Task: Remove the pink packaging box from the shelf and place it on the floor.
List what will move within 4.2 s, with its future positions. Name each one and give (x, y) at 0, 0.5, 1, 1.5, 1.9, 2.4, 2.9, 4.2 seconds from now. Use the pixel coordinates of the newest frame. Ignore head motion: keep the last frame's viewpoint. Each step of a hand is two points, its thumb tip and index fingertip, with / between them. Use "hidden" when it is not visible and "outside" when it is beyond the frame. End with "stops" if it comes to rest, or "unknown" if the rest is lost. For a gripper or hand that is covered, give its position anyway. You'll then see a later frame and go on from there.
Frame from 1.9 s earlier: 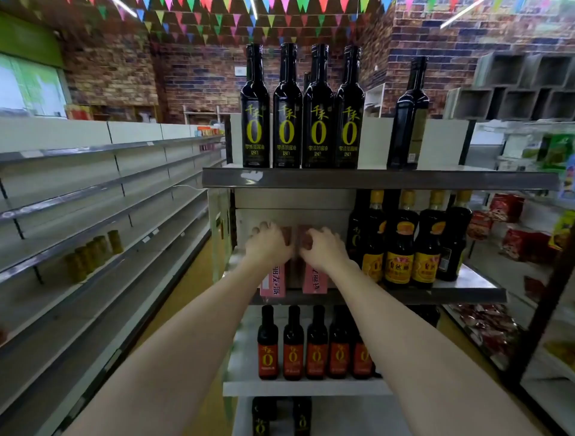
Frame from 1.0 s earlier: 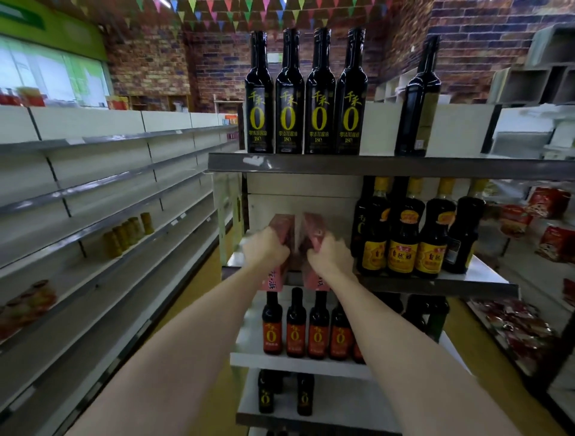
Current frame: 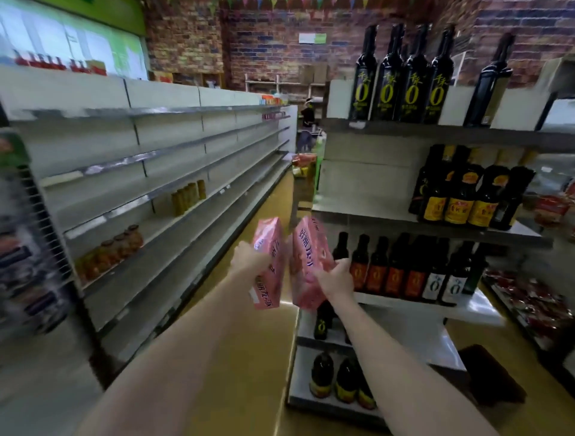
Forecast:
pink strawberry pie box: (268, 263) (204, 285) (212, 270) (226, 238) (213, 224) (205, 206) (221, 192) (240, 170)
pink strawberry pie box: (311, 262) (249, 272) (248, 267) (254, 242) (238, 224) (228, 206) (240, 194) (252, 168)
left hand: (273, 261)/(257, 255) (211, 281)/(190, 278) (219, 270)/(207, 271) (233, 238)/(221, 239) (219, 225)/(205, 225) (210, 205)/(198, 203) (226, 192)/(220, 189) (245, 168)/(238, 169)
right hand: (306, 268)/(331, 267) (249, 282)/(272, 275) (247, 275)/(257, 272) (253, 246)/(260, 247) (234, 223)/(248, 228) (225, 205)/(237, 209) (238, 192)/(247, 192) (251, 166)/(257, 165)

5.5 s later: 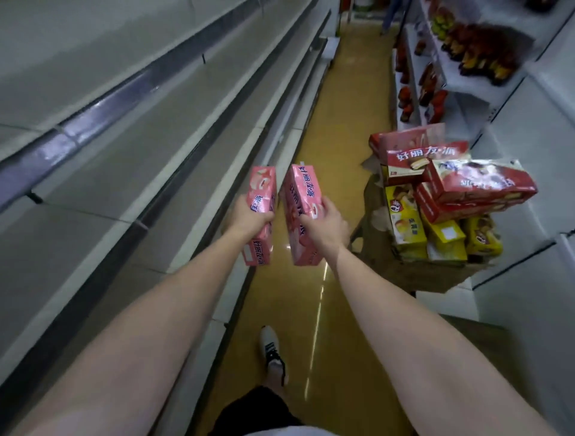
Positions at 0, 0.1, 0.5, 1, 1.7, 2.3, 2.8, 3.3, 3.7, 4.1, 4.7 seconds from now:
pink strawberry pie box: (261, 215) (261, 189) (267, 122) (285, 62) outside outside outside outside outside outside outside
pink strawberry pie box: (304, 214) (301, 187) (296, 115) (311, 60) outside outside outside outside outside outside outside
left hand: (274, 214)/(255, 202) (276, 188)/(258, 179) (280, 120)/(265, 100) (295, 59)/(285, 42) outside outside outside outside outside outside outside
right hand: (300, 214)/(319, 195) (296, 188)/(316, 171) (295, 120)/(314, 108) (308, 65)/(318, 55) outside outside outside outside outside outside outside

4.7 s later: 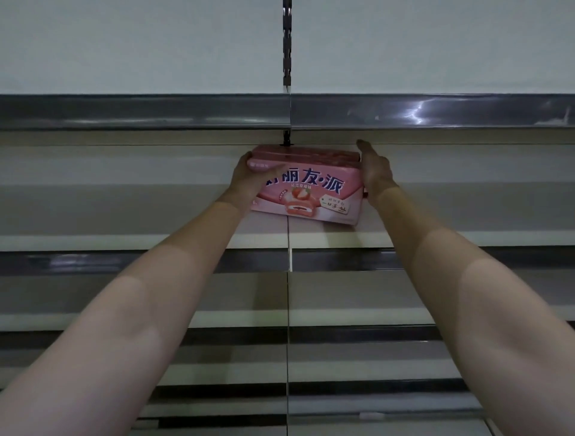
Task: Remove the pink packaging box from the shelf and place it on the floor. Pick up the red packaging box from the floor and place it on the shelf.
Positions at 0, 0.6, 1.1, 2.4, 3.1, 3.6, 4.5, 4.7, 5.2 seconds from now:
left hand: (292, 168)/(275, 156) (296, 183)/(274, 163) (297, 179)/(269, 174) outside unknown
right hand: (358, 134)/(350, 158) (337, 192)/(344, 165) (341, 180)/(370, 178) outside outside outside outside outside outside

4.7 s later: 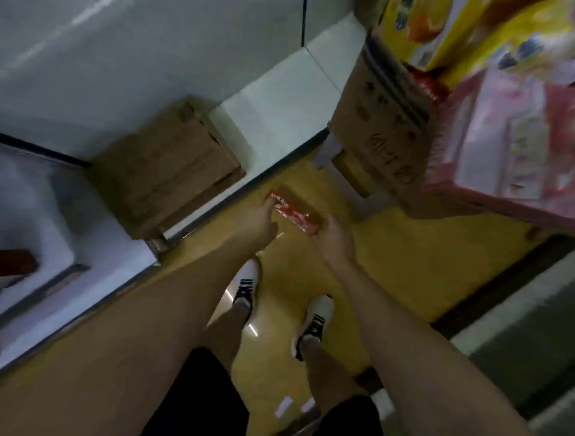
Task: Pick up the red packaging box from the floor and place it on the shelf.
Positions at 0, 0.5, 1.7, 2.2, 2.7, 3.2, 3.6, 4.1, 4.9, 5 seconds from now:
left hand: (276, 225)/(275, 198) (279, 212)/(288, 195) unknown
right hand: (310, 235)/(321, 221) (292, 227)/(303, 213) unknown

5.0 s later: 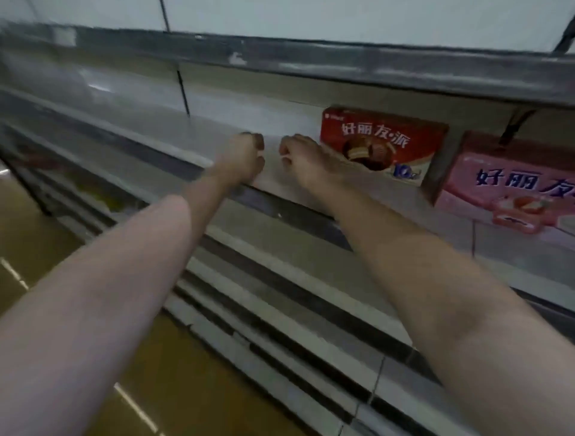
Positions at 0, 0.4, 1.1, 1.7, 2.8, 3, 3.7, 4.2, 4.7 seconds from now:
pink strawberry pie box: outside outside outside outside outside (257, 351) (457, 212) (512, 214) (564, 234)
left hand: (258, 156)/(258, 146) (116, 302)/(121, 300) outside outside outside (250, 417)/(203, 359) (416, 247)/(370, 181) (441, 180)/(411, 164) (485, 210)/(474, 179)
right hand: (292, 158)/(286, 157) (164, 286)/(164, 287) outside outside (242, 384)/(252, 349) (307, 290)/(312, 255) (561, 164)/(513, 200) outside outside

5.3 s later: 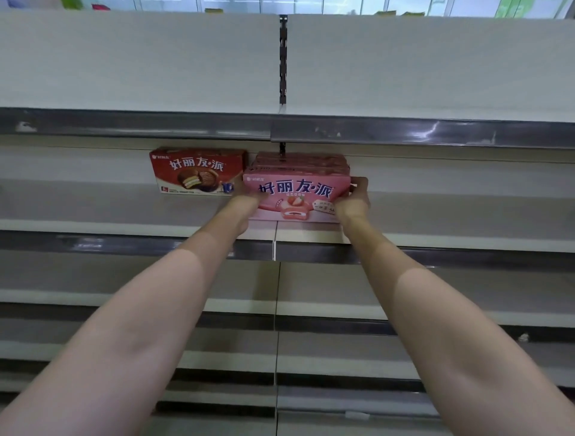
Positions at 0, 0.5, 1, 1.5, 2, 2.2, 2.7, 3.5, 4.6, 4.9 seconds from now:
left hand: (268, 196)/(255, 182) (275, 186)/(249, 177) (277, 181)/(248, 174) (278, 181)/(246, 176) (187, 209)/(190, 208) (96, 258)/(102, 258) outside unknown
right hand: (339, 194)/(344, 185) (334, 191)/(351, 182) (340, 189)/(352, 182) (334, 196)/(362, 187) (217, 203)/(221, 202) (128, 254)/(131, 250) outside unknown

